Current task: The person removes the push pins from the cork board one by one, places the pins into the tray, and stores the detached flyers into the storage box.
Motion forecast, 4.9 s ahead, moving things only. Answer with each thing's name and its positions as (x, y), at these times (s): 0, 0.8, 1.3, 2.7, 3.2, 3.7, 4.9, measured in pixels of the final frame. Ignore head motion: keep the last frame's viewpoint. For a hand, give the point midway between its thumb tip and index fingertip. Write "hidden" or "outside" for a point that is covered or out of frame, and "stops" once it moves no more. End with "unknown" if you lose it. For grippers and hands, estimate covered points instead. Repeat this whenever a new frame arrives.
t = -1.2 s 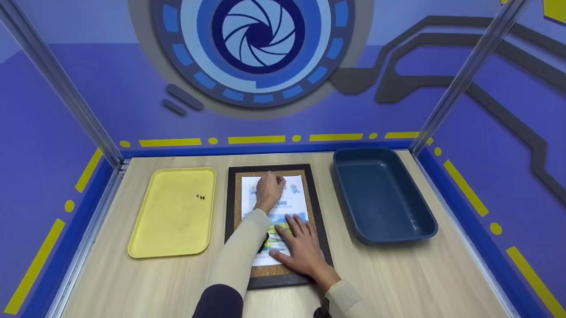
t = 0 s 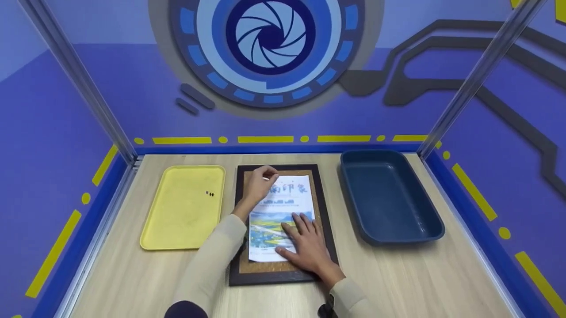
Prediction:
small purple push pin: (279, 175) (221, 180) (206, 186) (204, 193) (204, 195) hidden (204, 195)
left hand: (281, 178) (225, 181) (209, 188) (208, 196) (207, 191) (232, 182) (254, 201)
right hand: (283, 238) (283, 238) (283, 238) (284, 238) (283, 239) (283, 238) (315, 235)

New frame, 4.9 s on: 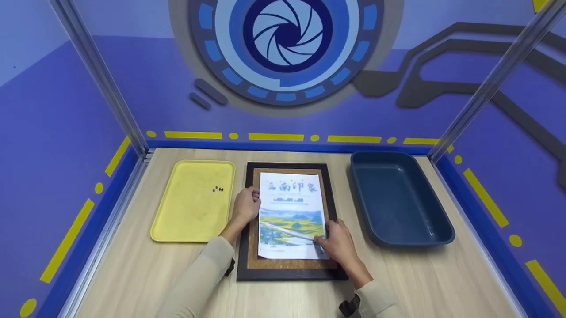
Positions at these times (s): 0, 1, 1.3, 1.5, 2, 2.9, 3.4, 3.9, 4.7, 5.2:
illustrated paper flyer: (291, 214) (292, 213) (293, 213) (293, 213) (291, 211) (325, 182) (365, 172) (386, 179) (401, 192) (401, 192)
left hand: (263, 198) (264, 197) (265, 198) (265, 199) (265, 197) (290, 167) (327, 159) (350, 167) (366, 180) (367, 181)
right hand: (323, 234) (325, 231) (327, 229) (328, 229) (328, 226) (362, 196) (403, 186) (425, 193) (438, 206) (438, 207)

